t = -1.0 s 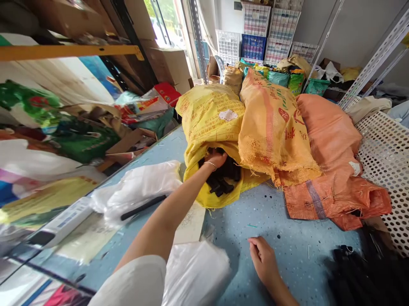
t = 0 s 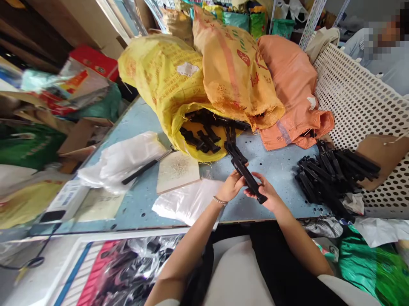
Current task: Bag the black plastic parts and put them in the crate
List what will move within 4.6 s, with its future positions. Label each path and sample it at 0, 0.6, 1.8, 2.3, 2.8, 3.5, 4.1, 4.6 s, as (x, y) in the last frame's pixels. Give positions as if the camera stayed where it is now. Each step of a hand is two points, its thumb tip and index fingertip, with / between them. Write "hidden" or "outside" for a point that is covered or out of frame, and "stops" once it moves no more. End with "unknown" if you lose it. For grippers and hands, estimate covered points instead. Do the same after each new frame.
pair of black plastic parts: (249, 178) (242, 196) (239, 201) (243, 202) (234, 197) (252, 203) stops
pair of black plastic parts: (234, 150) (234, 150) (234, 150) (234, 150) (234, 150) (229, 172) (231, 185) (232, 188)
left hand: (246, 175)/(251, 174) (244, 195)/(243, 190) (246, 205)/(242, 183) (247, 201)/(247, 187) (240, 185)/(240, 182) (229, 168)/(233, 168) (238, 178)/(239, 183) (239, 179)/(241, 183)
right hand: (259, 187)/(254, 175) (253, 191)/(255, 189) (253, 186)/(256, 203) (253, 185)/(258, 198) (242, 221)/(249, 218) (241, 173)/(242, 178) (239, 200)/(245, 200) (237, 211)/(246, 209)

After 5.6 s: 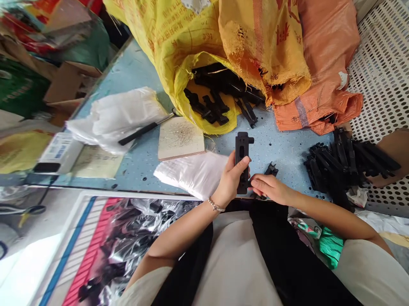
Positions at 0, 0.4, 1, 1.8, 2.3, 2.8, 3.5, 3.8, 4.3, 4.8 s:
pair of black plastic parts: (242, 162) (246, 167) (270, 170) stops
pair of black plastic parts: (247, 111) (247, 111) (236, 143) (240, 164) (251, 168) (256, 165) (252, 173) (254, 169) stops
pair of black plastic parts: hidden hidden hidden hidden hidden hidden (216, 112) (215, 111) (271, 160) (251, 172)
left hand: (251, 156)/(248, 159) (250, 159)/(245, 158) (241, 138)/(240, 138) (246, 153)/(250, 157) (254, 161)/(255, 170) (254, 171)/(253, 168) (250, 164)/(249, 157) (234, 131)/(230, 120) (267, 191)/(273, 173) (257, 177)/(243, 153)
right hand: (251, 184)/(251, 192) (248, 151)/(249, 155) (246, 161)/(244, 150) (244, 183)/(251, 182) (249, 197)/(253, 195) (251, 194)/(255, 206) (275, 171)/(276, 166) (279, 165)/(279, 163) (274, 147)/(268, 142) (261, 163)/(262, 158)

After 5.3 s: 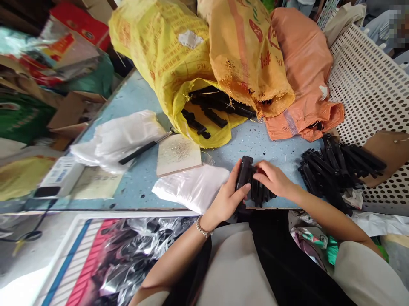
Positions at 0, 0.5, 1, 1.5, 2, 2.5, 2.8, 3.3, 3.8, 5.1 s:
pair of black plastic parts: (244, 180) (233, 178) (234, 177) (244, 184) (249, 180) stops
pair of black plastic parts: hidden hidden hidden (199, 128) (213, 128) (248, 172) (246, 184) (241, 184) (238, 185) (230, 207)
left hand: (249, 186)/(238, 163) (238, 174)/(231, 157) (238, 174)/(231, 161) (241, 170)/(239, 163) (220, 134)/(219, 128) (253, 175)/(252, 167) (254, 173)/(252, 176) (247, 169)/(249, 171) (238, 173)/(238, 178) (205, 189)/(209, 187)
right hand: (253, 172)/(257, 180) (237, 207)/(242, 199) (246, 198)/(251, 195) (265, 180)/(267, 167) (262, 176)/(260, 163) (245, 189)/(242, 181) (259, 169)/(260, 170) (240, 210)/(247, 205) (267, 185)/(273, 168) (236, 216)/(236, 224)

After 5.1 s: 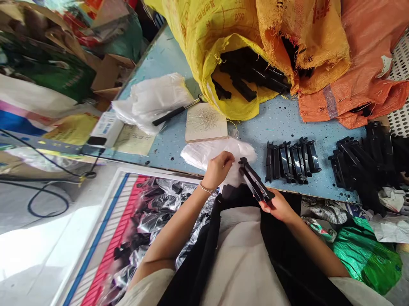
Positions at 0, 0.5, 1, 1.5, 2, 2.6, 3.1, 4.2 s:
pair of black plastic parts: (273, 162) (273, 162) (273, 162) (273, 162) (273, 162) (269, 155) (259, 181) (162, 212)
pair of black plastic parts: (256, 182) (254, 178) (253, 176) (217, 199) hidden hidden hidden hidden
clear plastic bag: (234, 168) (231, 169) (237, 171) (214, 194) hidden hidden hidden hidden
clear plastic bag: hidden hidden hidden hidden hidden (235, 166) (239, 172) (159, 212)
left hand: (231, 161)/(235, 161) (229, 163)/(231, 157) (228, 173)/(238, 158) (218, 209)/(222, 194) unknown
right hand: (261, 192)/(259, 199) (261, 190)/(257, 197) (258, 182)/(253, 193) (239, 203)/(235, 200) (273, 174)/(271, 175) (272, 166)/(276, 168) (266, 192)/(265, 200) (278, 162)/(280, 158)

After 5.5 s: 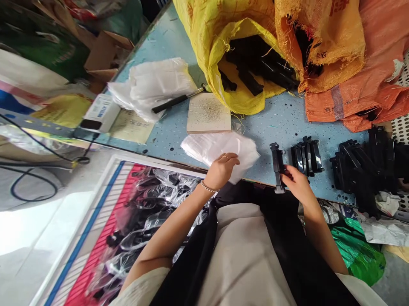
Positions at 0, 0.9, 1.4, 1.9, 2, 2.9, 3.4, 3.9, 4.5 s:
pair of black plastic parts: (315, 156) (315, 156) (315, 156) (315, 156) (315, 156) (315, 156) (315, 156) (315, 156) (299, 160)
pair of black plastic parts: (301, 160) (301, 160) (301, 160) (301, 154) (278, 160) (266, 181) (248, 163) (165, 206) hidden
pair of black plastic parts: (279, 167) (254, 174) (186, 205) (154, 183) hidden hidden hidden hidden hidden
clear plastic bag: (238, 163) (247, 167) (186, 201) (154, 182) hidden hidden hidden hidden hidden
clear plastic bag: hidden hidden hidden hidden (234, 165) (239, 167) (247, 161) (168, 203) hidden
left hand: (232, 162)/(240, 162) (242, 188)/(257, 178) (197, 206)/(200, 200) (180, 182)/(175, 191) (227, 171)/(225, 170) (234, 160)/(236, 160) (251, 195)/(265, 182) (173, 208)/(176, 206) (239, 162)/(239, 166)
right hand: (279, 177)/(278, 171) (257, 178)/(253, 183) (247, 194)/(240, 184) (295, 161)/(297, 155) (287, 165)/(279, 161) (270, 192)/(269, 195) (256, 178)/(254, 184) (270, 178)/(265, 173) (304, 165)/(304, 158)

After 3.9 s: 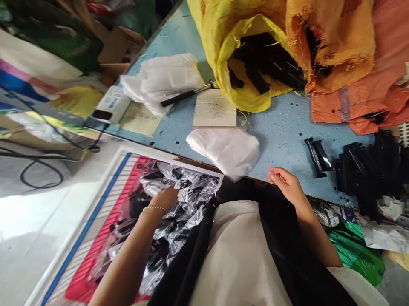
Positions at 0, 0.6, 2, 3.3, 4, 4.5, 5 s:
pair of black plastic parts: (318, 156) (302, 160) (252, 162) (109, 223) hidden hidden hidden
clear plastic bag: hidden (242, 157) (252, 158) (114, 221) hidden hidden hidden
left hand: (176, 200)/(179, 198) (242, 159)/(242, 163) (258, 197)/(271, 182) (141, 209)/(135, 203) (264, 66)/(259, 54) unknown
right hand: (273, 176)/(268, 171) (307, 166)/(308, 159) (258, 182)/(258, 178) (258, 173)/(259, 169) (289, 147)/(283, 147) (288, 145)/(284, 144) (290, 143)/(285, 144)

